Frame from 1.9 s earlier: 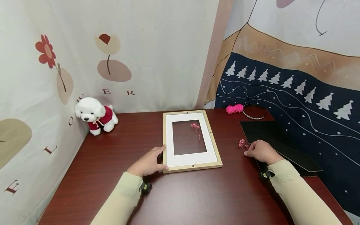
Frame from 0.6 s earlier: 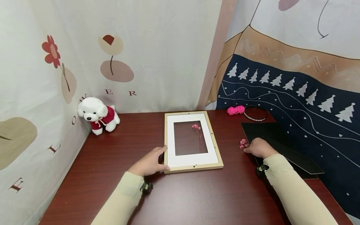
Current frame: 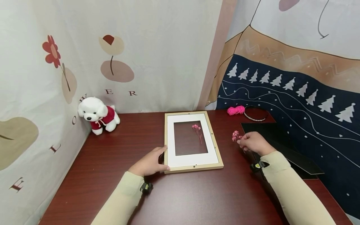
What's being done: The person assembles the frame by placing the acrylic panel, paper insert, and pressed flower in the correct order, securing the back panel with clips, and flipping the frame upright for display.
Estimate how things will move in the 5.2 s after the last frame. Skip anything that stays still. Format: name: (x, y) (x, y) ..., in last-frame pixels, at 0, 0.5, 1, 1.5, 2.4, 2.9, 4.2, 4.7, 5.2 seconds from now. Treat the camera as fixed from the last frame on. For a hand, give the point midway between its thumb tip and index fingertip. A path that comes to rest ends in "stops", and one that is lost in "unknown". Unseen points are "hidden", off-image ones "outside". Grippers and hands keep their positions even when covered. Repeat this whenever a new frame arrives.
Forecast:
pink dried flower sprig: (236, 136) (214, 125) (191, 125) (183, 131) stops
right hand: (235, 144) (211, 131) (189, 132) (181, 133) (180, 131) (206, 127) (297, 153) (297, 160) (298, 164)

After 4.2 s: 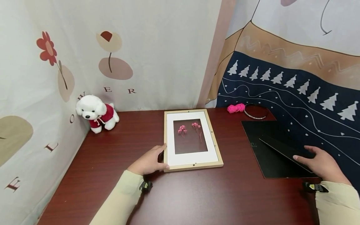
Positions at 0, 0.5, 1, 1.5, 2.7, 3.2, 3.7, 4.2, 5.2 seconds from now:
black back panel with stand: (277, 147) (277, 147) (277, 147) (277, 147) (258, 134) (228, 127) (198, 129) (191, 134) (190, 136)
right hand: (298, 152) (297, 159) (298, 163) (299, 162) (279, 146) (243, 137) (215, 138) (206, 141) (205, 143)

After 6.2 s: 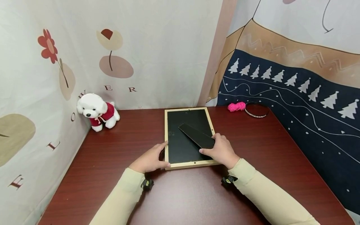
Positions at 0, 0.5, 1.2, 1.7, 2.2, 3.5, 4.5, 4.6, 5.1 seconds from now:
right hand: (202, 144) (197, 151) (196, 157) (195, 157) (196, 157) (195, 157) (198, 154) stops

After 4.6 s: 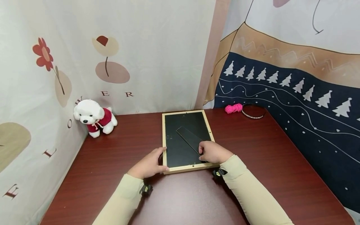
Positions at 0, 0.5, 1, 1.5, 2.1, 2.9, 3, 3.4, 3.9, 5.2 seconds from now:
right hand: (196, 157) (196, 157) (196, 157) (197, 157) (206, 154) (209, 152) (209, 152) (209, 154) (205, 155) (208, 158)

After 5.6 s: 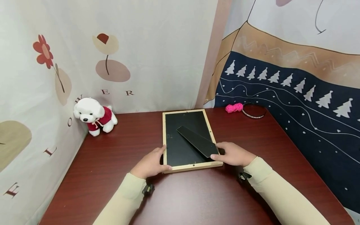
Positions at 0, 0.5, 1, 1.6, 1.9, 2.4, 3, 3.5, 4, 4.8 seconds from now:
black back panel with stand: (188, 137) (188, 137) (188, 137) (191, 147) (193, 151) stops
light wooden picture frame: (188, 138) (188, 138) (189, 139) (192, 149) (193, 152) stops
left hand: (163, 157) (163, 157) (163, 157) (163, 168) (164, 162) (161, 142) (163, 140) stops
right hand: (206, 152) (203, 140) (201, 137) (205, 146) (207, 150) (206, 150) (201, 138) (200, 135) (199, 134) (185, 126)

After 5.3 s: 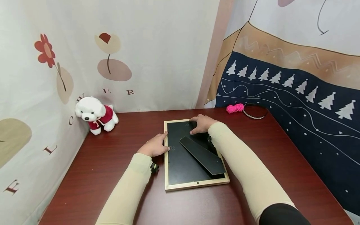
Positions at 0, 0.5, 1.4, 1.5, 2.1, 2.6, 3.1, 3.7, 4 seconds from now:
right hand: (185, 127) (185, 127) (185, 128) (185, 128) (192, 125) (200, 132) (206, 141) (207, 143) (207, 144)

